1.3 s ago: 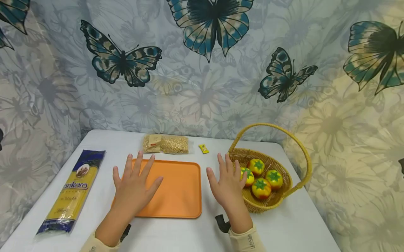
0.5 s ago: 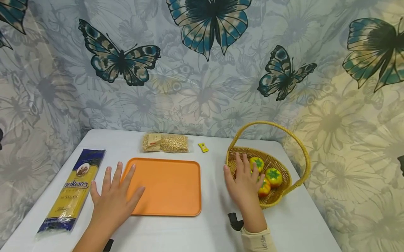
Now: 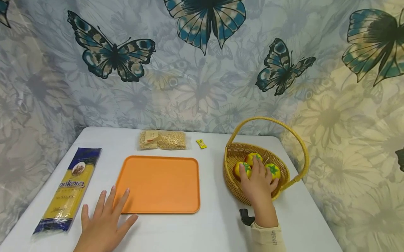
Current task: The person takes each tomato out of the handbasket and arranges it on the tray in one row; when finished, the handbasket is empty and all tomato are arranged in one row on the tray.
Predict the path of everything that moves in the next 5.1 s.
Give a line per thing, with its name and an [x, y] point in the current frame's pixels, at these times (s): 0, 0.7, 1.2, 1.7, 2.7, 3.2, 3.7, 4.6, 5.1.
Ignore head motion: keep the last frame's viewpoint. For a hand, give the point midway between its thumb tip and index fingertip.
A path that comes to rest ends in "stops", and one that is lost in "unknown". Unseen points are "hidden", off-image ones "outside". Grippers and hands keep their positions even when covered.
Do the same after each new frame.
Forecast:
yellow tomato with green stem: [242, 170] [241, 168] [240, 168] [237, 156] [189, 169] stops
left hand: [139, 203] [138, 215] stops
right hand: [254, 160] [248, 165] [248, 167] [243, 156] [193, 168] [193, 168] [197, 166] [247, 152] [263, 165]

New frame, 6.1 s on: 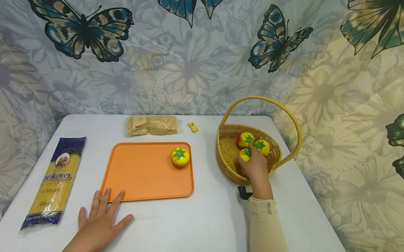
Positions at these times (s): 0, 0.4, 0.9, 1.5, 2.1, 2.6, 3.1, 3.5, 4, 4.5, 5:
yellow tomato with green stem: [246, 156] [245, 156] [242, 156] [242, 153] [195, 136] [161, 152] [162, 156] stops
right hand: [250, 151] [250, 150] [246, 151] [246, 148] [198, 131] [160, 148] [162, 153] [163, 153] [173, 144] [224, 124] [256, 126]

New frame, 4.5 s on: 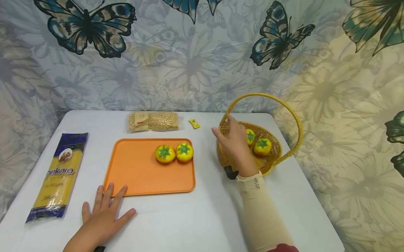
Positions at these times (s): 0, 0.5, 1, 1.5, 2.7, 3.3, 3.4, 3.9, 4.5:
yellow tomato with green stem: [249, 137] [249, 137] [246, 137] [243, 135] [227, 122] [146, 145] [145, 150] [143, 156] [143, 155]
right hand: [226, 121] [257, 124] [254, 133] [249, 132] [230, 119] [149, 143] [146, 147] [144, 153] [145, 150]

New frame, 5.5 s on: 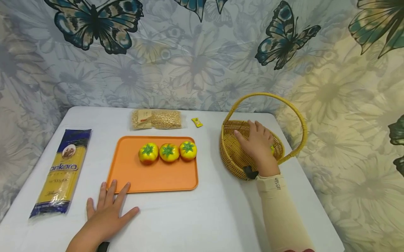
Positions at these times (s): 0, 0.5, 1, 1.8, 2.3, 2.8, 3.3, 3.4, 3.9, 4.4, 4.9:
yellow tomato with green stem: [271, 149] [261, 146] [254, 143] [248, 145] [248, 142] [236, 126] [150, 132] [135, 138] [119, 153] [120, 154] [122, 158]
right hand: [248, 126] [262, 135] [256, 137] [252, 143] [250, 139] [237, 123] [151, 132] [136, 137] [120, 153] [122, 155] [128, 137]

